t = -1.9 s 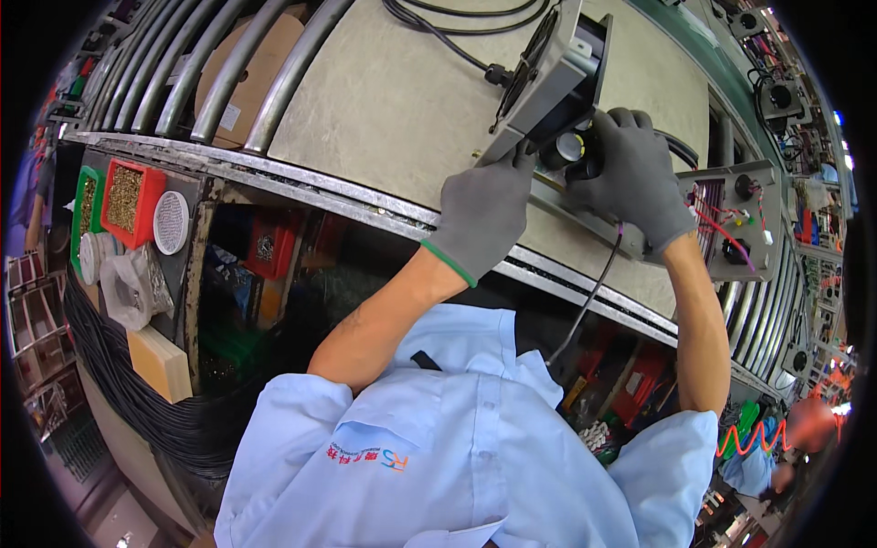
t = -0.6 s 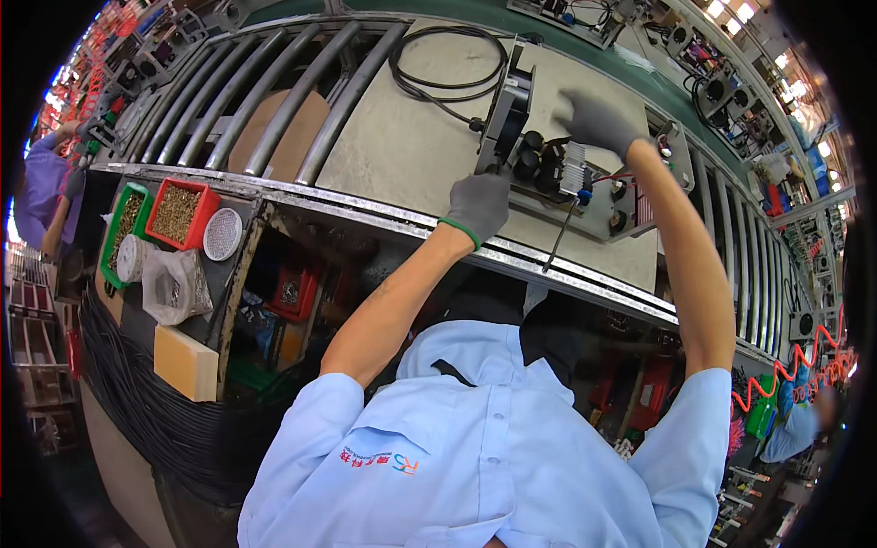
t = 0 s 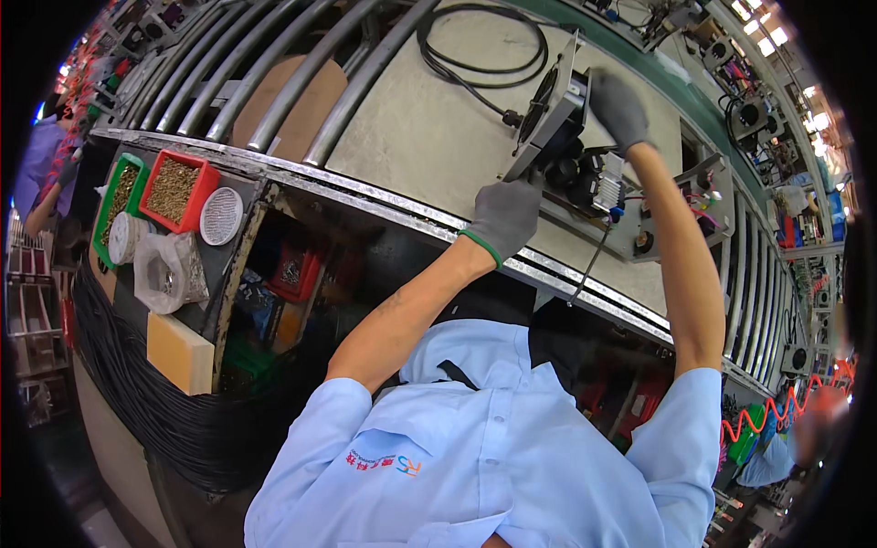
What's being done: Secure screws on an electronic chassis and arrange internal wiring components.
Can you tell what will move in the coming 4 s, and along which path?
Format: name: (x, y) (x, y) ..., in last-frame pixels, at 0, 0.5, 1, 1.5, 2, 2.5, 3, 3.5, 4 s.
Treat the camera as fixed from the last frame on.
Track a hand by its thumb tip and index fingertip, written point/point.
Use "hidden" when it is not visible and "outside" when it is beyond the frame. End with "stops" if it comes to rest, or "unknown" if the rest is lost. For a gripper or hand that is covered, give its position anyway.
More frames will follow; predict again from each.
grey metal chassis with fan and circuit board: (603, 178) (603, 189) (583, 181) (571, 182) (589, 193) (609, 208) (571, 167) (530, 139) (570, 182)
left hand: (522, 205)/(531, 182) (533, 216)/(551, 188) (609, 194)/(609, 162) (599, 196)/(606, 167) (609, 202)/(613, 169) (619, 212)/(617, 182) (584, 183)/(592, 146) (528, 170)/(542, 147) (588, 199)/(595, 160)
right hand: (573, 94)/(578, 100) (637, 143)/(625, 128) (594, 252)/(610, 229) (586, 254)/(594, 236) (591, 273)/(601, 250) (654, 323)/(660, 310) (655, 405)/(662, 398) (636, 430)/(631, 436) (643, 428)/(639, 425)

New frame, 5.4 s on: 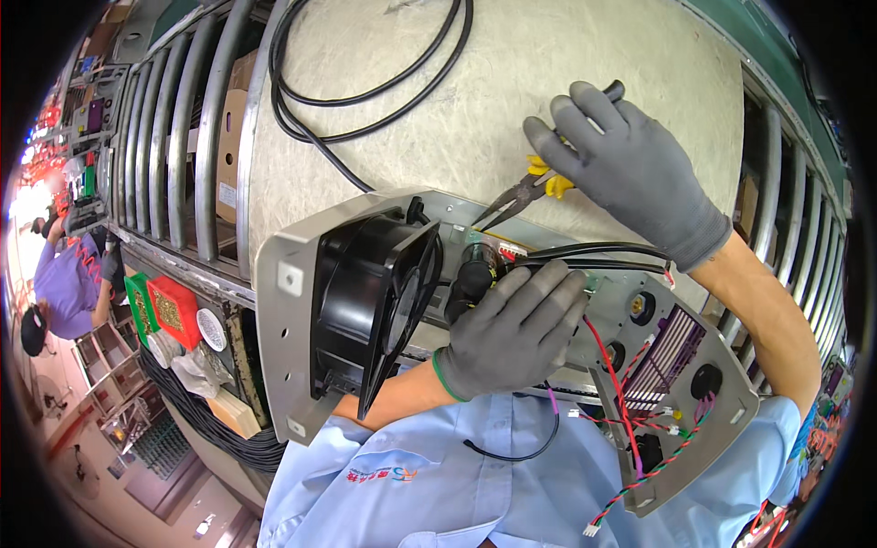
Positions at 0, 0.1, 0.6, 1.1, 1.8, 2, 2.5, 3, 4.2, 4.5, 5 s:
grey metal chassis with fan and circuit board: (500, 322) (501, 319) (500, 319) (526, 340) (524, 290) (518, 295) (518, 318) (532, 329) (541, 330) stops
yellow-handled needle-nose pliers: (541, 181) (535, 183) (540, 184) (764, 164) (641, 420) (665, 408) hidden hidden hidden hidden hidden
pneumatic screwdriver with orange hose: hidden hidden hidden hidden hidden hidden hidden hidden (614, 428) (637, 393) (653, 326)
round white dish of screws: (211, 330) (211, 330) (211, 330) (211, 330) (211, 330) (211, 330) (211, 330) (211, 330) (215, 312) (207, 307) (460, 403)
left hand: (563, 331)/(573, 294) (562, 331)/(573, 295) (562, 326)/(576, 290) (552, 313)/(568, 276) (511, 289)/(520, 241) (505, 296)/(511, 243) (519, 315)/(537, 260) (543, 337)/(548, 272) (227, 293)/(208, 309) (214, 294)/(188, 307) (469, 386)/(458, 358)
right hand: (577, 152)/(548, 124) (564, 153)/(548, 131) (560, 152)/(559, 141) (762, 204)/(773, 189) (638, 411)/(631, 410) (656, 400)/(650, 404) (718, 431)/(728, 425) unknown

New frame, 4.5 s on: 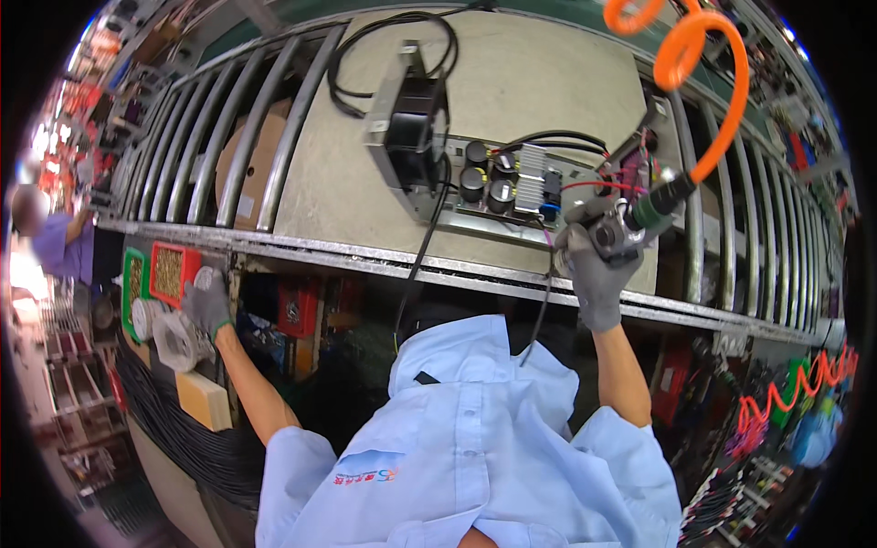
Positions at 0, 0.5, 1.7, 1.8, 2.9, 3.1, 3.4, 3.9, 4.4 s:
pneumatic screwdriver with orange hose: (619, 226) (602, 173) (631, 287) (630, 286) (590, 212) (578, 200) (584, 198) (642, 160) (639, 147)
round white dish of screws: (207, 281) (468, 288) (517, 259) stops
left hand: (216, 270)/(186, 282) (473, 308)/(461, 253) (530, 288)/(520, 248) (530, 290)/(520, 252) (537, 290)/(527, 247) (538, 293)/(528, 247) (537, 291)/(526, 246) stops
right hand: (571, 226)/(580, 208) (565, 186)/(567, 170) (576, 261)/(603, 242) (576, 260)/(603, 243) (527, 204)/(540, 180) (525, 203)/(536, 173) (540, 196)/(546, 170) (593, 152)/(599, 142) (597, 149)/(603, 145)

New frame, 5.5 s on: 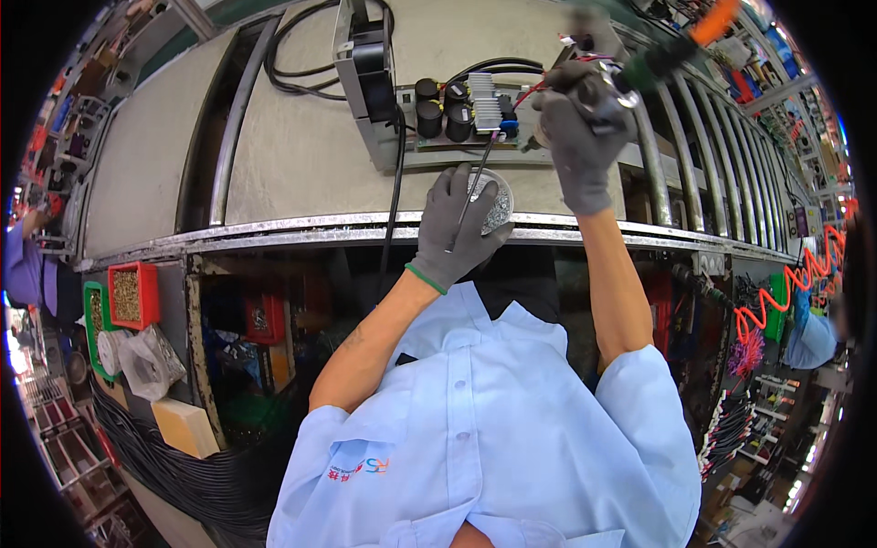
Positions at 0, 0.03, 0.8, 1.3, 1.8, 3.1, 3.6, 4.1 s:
pneumatic screwdriver with orange hose: (603, 93) (605, 101) (594, 138) (587, 144) (592, 143) (555, 118) (519, 47) (468, 47)
right hand: (546, 94)/(557, 78) (550, 102)/(561, 87) (526, 133)/(544, 105) (519, 138)/(542, 111) (526, 134)/(549, 106) (501, 129)/(510, 98) (453, 76)/(452, 52) (421, 73)/(423, 58)

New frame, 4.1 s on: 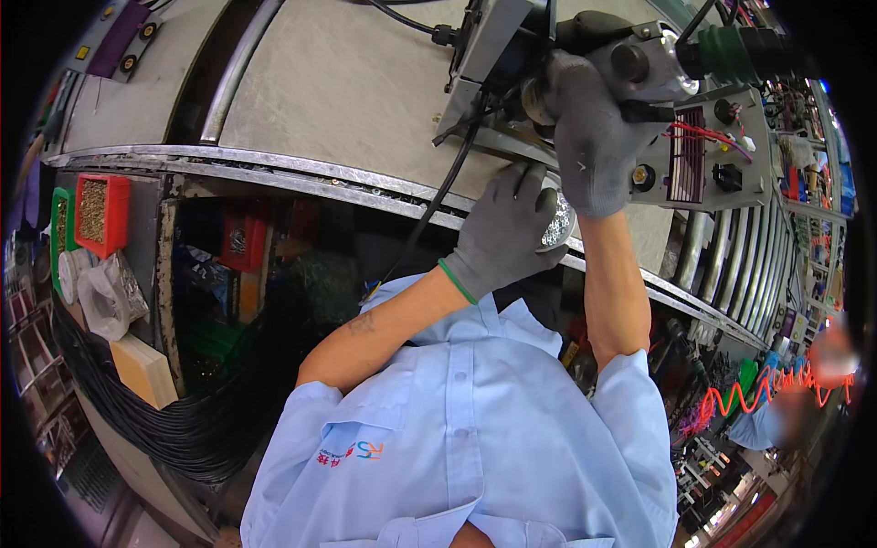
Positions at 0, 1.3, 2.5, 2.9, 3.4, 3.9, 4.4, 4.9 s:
pneumatic screwdriver with orange hose: (640, 63) (657, 168) (710, 71) (710, 70) (715, 70) (698, 86) (645, 102) (660, 97)
left hand: (554, 243)/(559, 189) (542, 243)/(536, 180) (544, 244)/(539, 182) stops
right hand: (564, 55)/(577, 38) (603, 144)/(623, 121) (665, 46)/(674, 45) (668, 48)/(674, 48) (676, 45)/(687, 40) (674, 52)/(685, 58) (678, 42)/(683, 51) (674, 52)/(686, 57)

